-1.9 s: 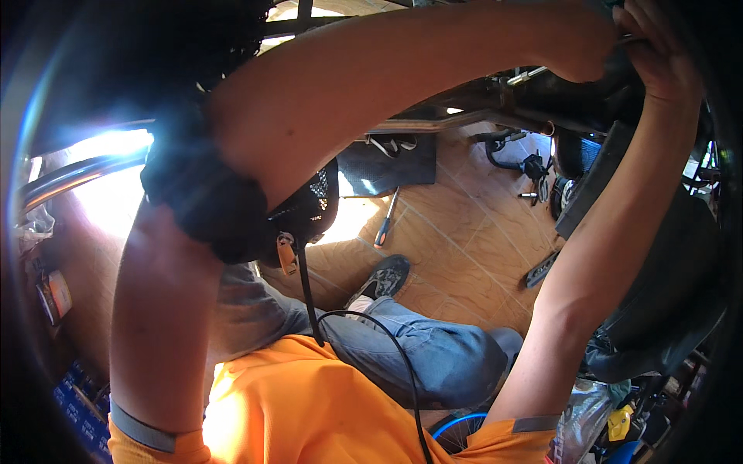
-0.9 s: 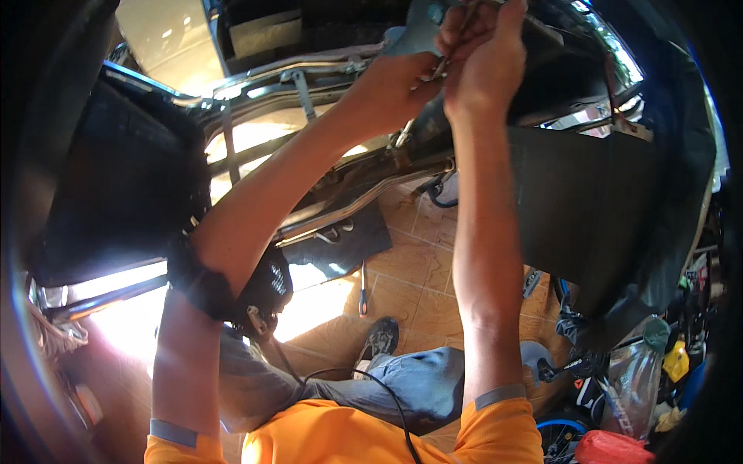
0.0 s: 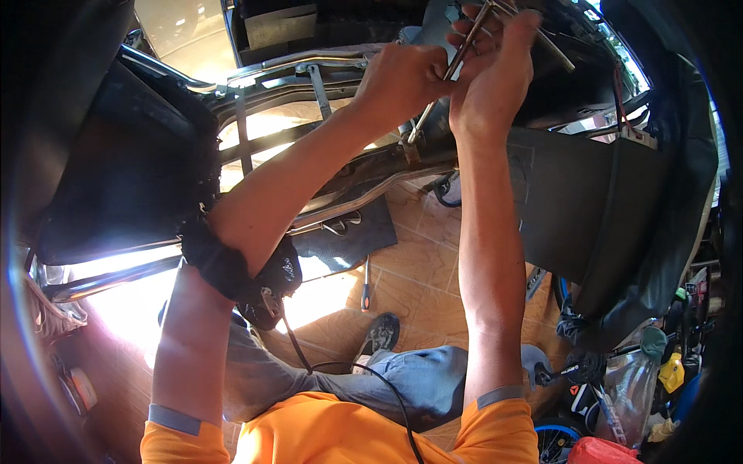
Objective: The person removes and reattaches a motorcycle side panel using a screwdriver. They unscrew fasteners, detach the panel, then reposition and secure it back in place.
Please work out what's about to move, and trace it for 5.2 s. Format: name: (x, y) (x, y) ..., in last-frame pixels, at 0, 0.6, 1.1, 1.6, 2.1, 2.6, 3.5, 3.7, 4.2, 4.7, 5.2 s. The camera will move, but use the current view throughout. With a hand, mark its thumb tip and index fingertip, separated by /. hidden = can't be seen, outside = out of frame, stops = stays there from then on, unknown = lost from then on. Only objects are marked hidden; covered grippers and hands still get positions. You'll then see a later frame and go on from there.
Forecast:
metal T-handle socket wrench: (459, 58) (463, 71) (458, 65) (457, 73) (456, 69) (462, 64) (468, 44) (461, 58) (462, 48) (459, 58) (476, 63)
left hand: (447, 85)/(438, 76) (457, 91)/(446, 80) (448, 86)/(450, 80) (451, 90)/(444, 82) (452, 85)/(439, 79) (449, 89)/(439, 81) (439, 89)/(437, 81) (447, 97)/(439, 92) (438, 86)/(432, 79) (443, 96)/(442, 88) (453, 105)/(454, 93)
right hand: (531, 8)/(494, 2) (520, 13)/(497, 19) (492, 3)/(475, 16) outside/(477, 9) (512, 15)/(488, 18) (517, 20)/(508, 10) (514, 12)/(476, 23) outside/(468, 24) outside outside/(472, 14) (487, 27)/(475, 23)

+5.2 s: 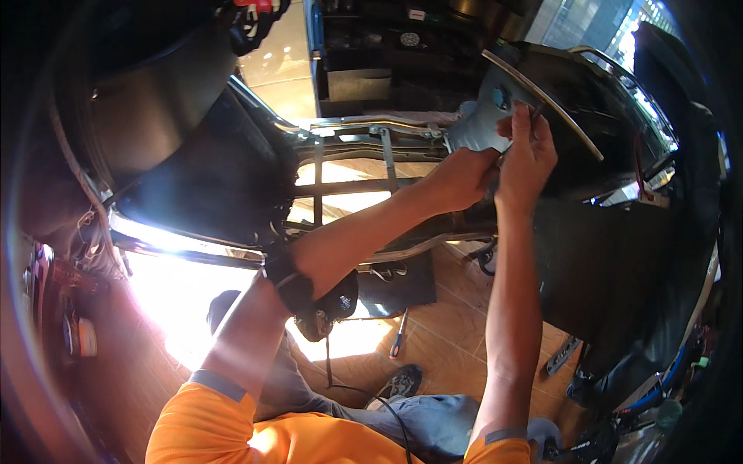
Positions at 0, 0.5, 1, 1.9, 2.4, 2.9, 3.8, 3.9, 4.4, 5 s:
metal T-handle socket wrench: (514, 142) (509, 143) (517, 153) (516, 163) (511, 158) (508, 158) (499, 168) (496, 162) (504, 157) (475, 111)
left hand: (495, 178)/(498, 168) (494, 174)/(489, 165) (491, 187)/(488, 180) (497, 187)/(495, 175) (498, 182)/(493, 176) (495, 192)/(489, 184) (461, 214)/(467, 203) (461, 214)/(466, 204) (469, 213)/(464, 208) (472, 216)/(467, 207)
right hand: (522, 110)/(514, 106) (546, 104)/(538, 103) (555, 116)/(545, 110) (560, 123)/(552, 119) (542, 112)/(544, 106) (551, 108)/(546, 102) (557, 100)/(531, 103) (537, 85)/(510, 103) (518, 101)/(525, 89) (478, 39)/(485, 51)

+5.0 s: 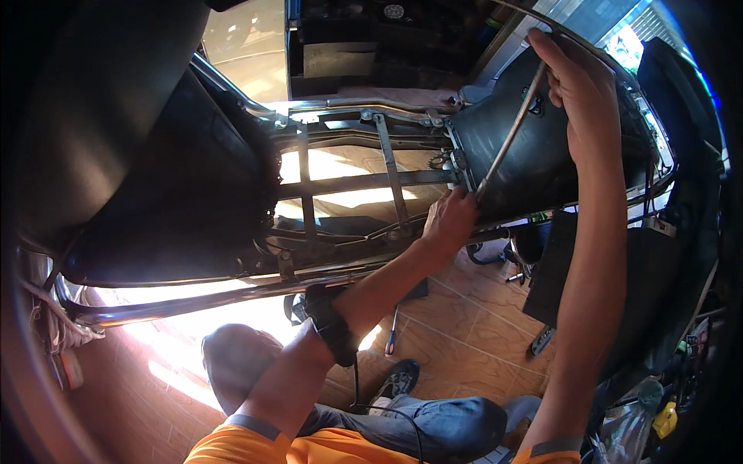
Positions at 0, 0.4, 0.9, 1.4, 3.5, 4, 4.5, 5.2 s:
metal T-handle socket wrench: (519, 118) (488, 90) (481, 77) (474, 72) hidden (448, 88) (451, 81) (454, 72)
right hand: (542, 40)/(538, 52) (541, 26)/(525, 34) (511, 21)/(503, 40) (495, 22)/(493, 39) unknown

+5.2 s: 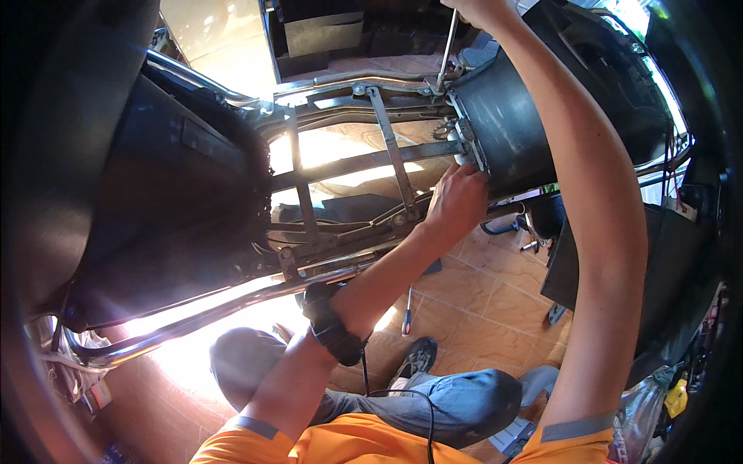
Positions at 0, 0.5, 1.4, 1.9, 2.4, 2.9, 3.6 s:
metal T-handle socket wrench: (450, 35) (458, 32) (444, 52) (443, 54) (445, 36) (443, 59) (444, 75)
small metal bolt: hidden (488, 177) (411, 295) hidden hidden hidden hidden
left hand: (485, 187)/(484, 183) (489, 183)/(486, 176) (408, 301)/(406, 295) (365, 289)/(365, 282) (368, 282)/(365, 274) (335, 323)/(332, 316) (311, 356)/(308, 348)

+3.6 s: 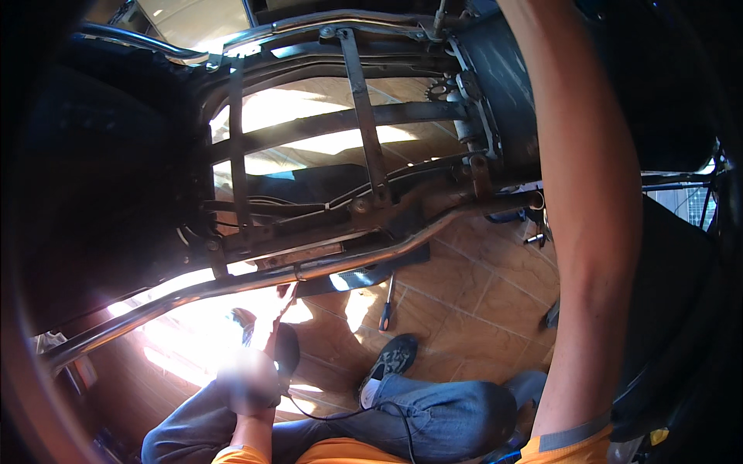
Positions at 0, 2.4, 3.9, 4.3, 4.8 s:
metal T-handle socket wrench: (441, 9) hidden (439, 4) outside outside
left hand: (274, 347)/(273, 339) (294, 379)/(298, 360) outside outside outside

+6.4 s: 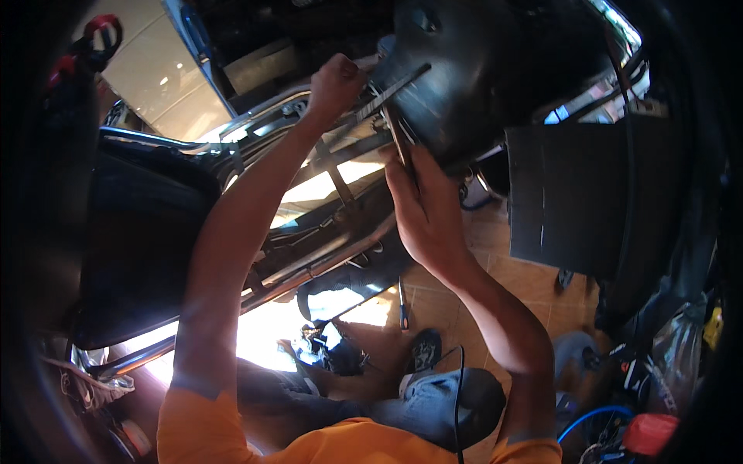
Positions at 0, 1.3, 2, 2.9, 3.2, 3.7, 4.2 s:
metal T-handle socket wrench: (398, 137) hidden hidden hidden (411, 283) stops
left hand: (366, 74)/(355, 68) (371, 235)/(384, 204) (387, 232)/(392, 202) (393, 180)/(401, 165) (352, 112)/(344, 93) (331, 121)/(331, 93) (510, 51)/(500, 5)
right hand: (396, 164)/(388, 160) (401, 199)/(388, 206) (400, 207)/(392, 204) (401, 206)/(396, 212) (406, 216)/(403, 226) (394, 129)/(416, 92) (547, 38)/(555, 22)

